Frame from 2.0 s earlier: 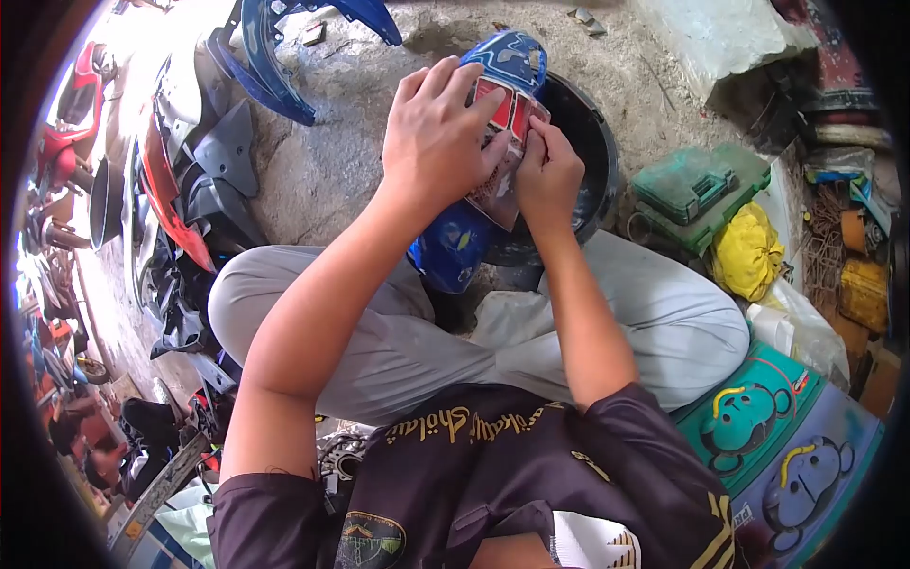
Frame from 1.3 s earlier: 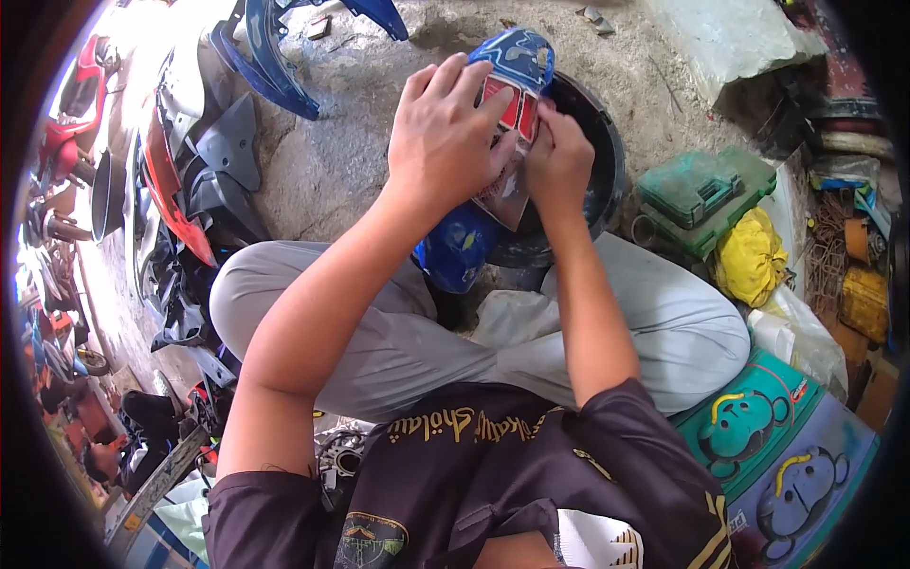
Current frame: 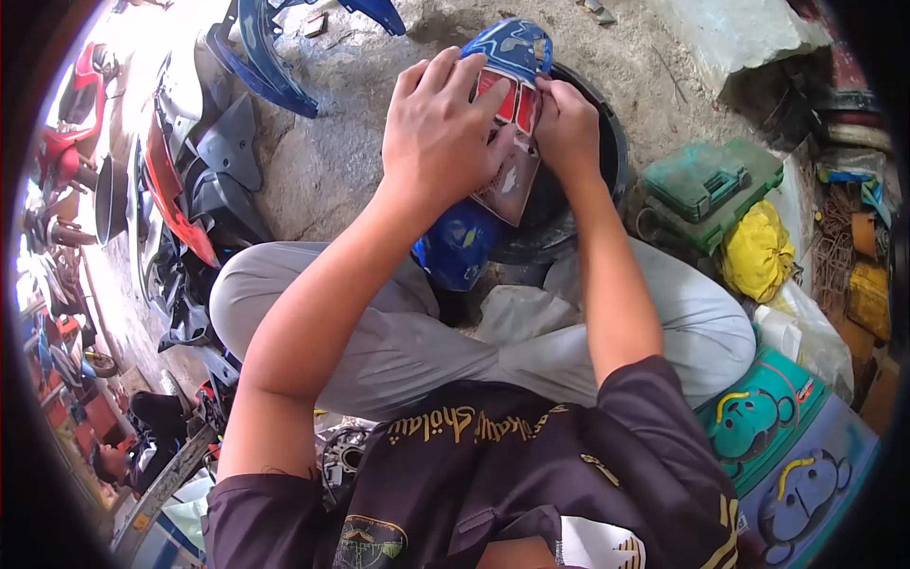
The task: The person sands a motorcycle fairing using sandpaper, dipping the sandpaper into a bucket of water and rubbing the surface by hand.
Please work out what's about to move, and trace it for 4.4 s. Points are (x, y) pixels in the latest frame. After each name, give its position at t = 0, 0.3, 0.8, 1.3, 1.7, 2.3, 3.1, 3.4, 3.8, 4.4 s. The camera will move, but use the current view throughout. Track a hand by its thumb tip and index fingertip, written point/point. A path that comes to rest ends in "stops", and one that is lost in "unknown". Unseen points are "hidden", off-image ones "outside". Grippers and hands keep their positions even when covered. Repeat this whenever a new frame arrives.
small piece of sandpaper: (539, 83) (538, 83) (540, 89) (539, 96) (535, 122) (534, 109) (528, 143) (533, 111) (525, 145) (530, 83)
right hand: (546, 93)/(540, 86) (547, 96)/(538, 86) (545, 102)/(538, 91) (544, 111)/(535, 99) (540, 120)/(532, 105) (538, 118)/(530, 104) (532, 155)/(524, 142) (538, 126)/(528, 112) (530, 146)/(522, 130) (541, 96)/(532, 84)

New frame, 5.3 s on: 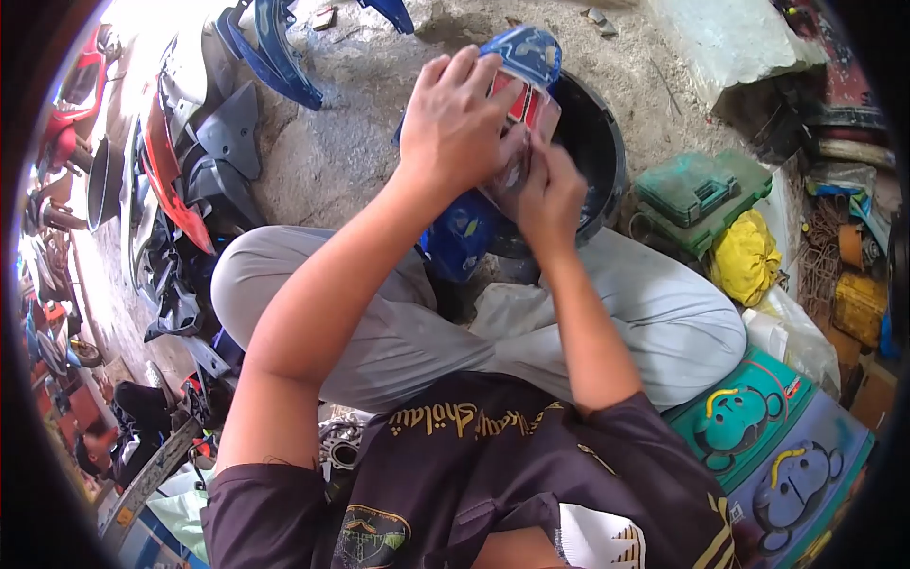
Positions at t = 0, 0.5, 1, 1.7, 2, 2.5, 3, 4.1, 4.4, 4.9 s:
small piece of sandpaper: (535, 138) (545, 89) (553, 103) (548, 119) (548, 121) (551, 125) (546, 126) (533, 133) (530, 137) (544, 90)
right hand: (541, 148)/(530, 133) (552, 95)/(543, 87) (564, 111)/(555, 98) (548, 126)/(550, 105) (553, 126)/(559, 117) (551, 121)/(554, 113) (543, 131)/(548, 126) (538, 129)/(535, 137) (532, 135)/(529, 139) (542, 86)/(541, 98)

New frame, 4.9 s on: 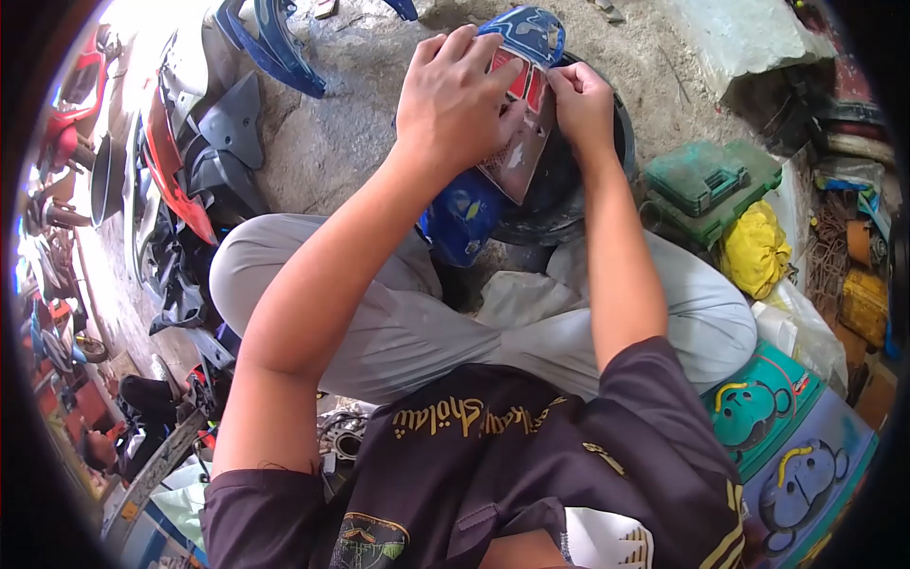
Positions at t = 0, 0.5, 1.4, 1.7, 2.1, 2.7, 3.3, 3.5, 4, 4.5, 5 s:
blue fairing with red decal: (502, 131) (501, 128) (500, 129) (500, 130) (500, 129) (504, 107) (513, 101) (512, 102) (509, 101) stops
small piece of sandpaper: (550, 73) (544, 98) (547, 89) (549, 88) (550, 85) (553, 74) stops
right hand: (549, 69)/(547, 81) (544, 96)/(543, 106) (546, 89)/(550, 96) (549, 90)/(551, 92) (556, 90)/(551, 85) (567, 93)/(547, 73) (561, 111)/(552, 96) (564, 94)/(558, 85) (560, 100)/(558, 90) (559, 100)/(561, 93) (556, 90)/(559, 85)

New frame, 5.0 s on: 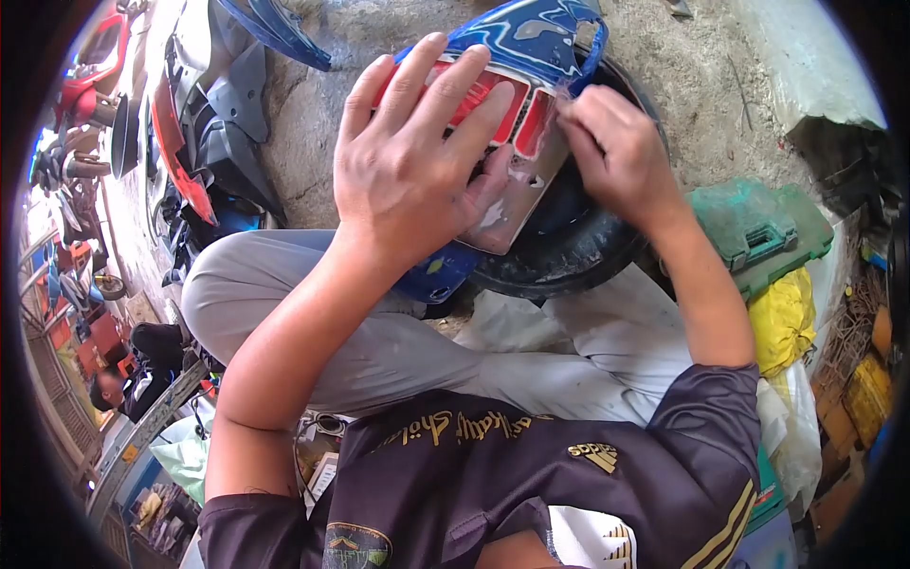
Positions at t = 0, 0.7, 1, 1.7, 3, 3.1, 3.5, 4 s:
small piece of sandpaper: (562, 104) (568, 91) (559, 105) (561, 98) (546, 130) (547, 131) (520, 164) (549, 121)
right hand: (565, 124)/(572, 117) (569, 114)/(575, 106) (564, 125)/(571, 118) (565, 115)/(574, 112) (554, 145)/(552, 139) (552, 155)/(548, 144) (529, 190)/(526, 181) (550, 131)/(557, 130)

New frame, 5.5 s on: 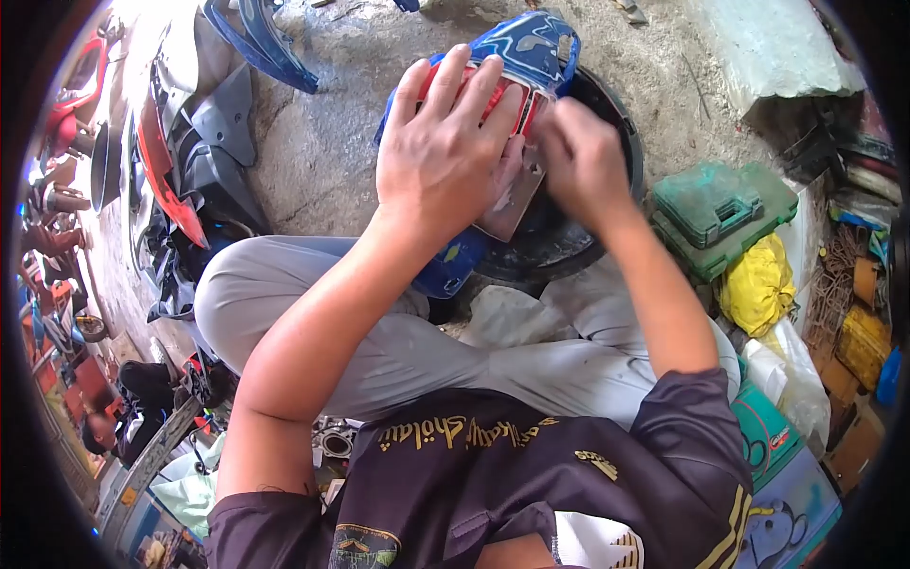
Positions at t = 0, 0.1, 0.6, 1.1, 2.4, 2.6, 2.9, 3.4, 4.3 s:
blue fairing with red decal: (486, 151) (486, 154) (489, 161) (487, 171) stops
small piece of sandpaper: (543, 114) (556, 86) (546, 124) (555, 88) (550, 97) (569, 101) (560, 98) (569, 112) (553, 110)
right hand: (542, 124)/(546, 125) (555, 92)/(560, 99) (541, 128)/(541, 130) (558, 88)/(558, 96) (545, 97)/(547, 105) (561, 100)/(563, 105) (556, 101)/(558, 104) (566, 111)/(566, 117) (554, 117)/(556, 124)

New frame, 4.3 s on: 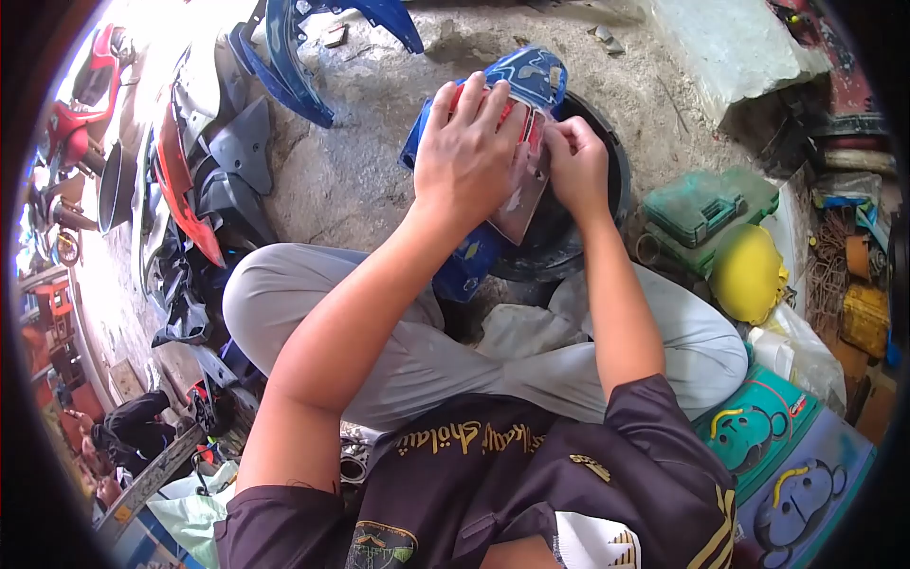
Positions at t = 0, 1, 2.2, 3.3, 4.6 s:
small piece of sandpaper: (549, 127) (566, 129) (562, 128) (542, 140) (563, 160)
right hand: (551, 132)/(553, 138) (564, 125)/(564, 133) (560, 123)/(558, 132) (541, 138)/(542, 150) (558, 159)/(559, 163)

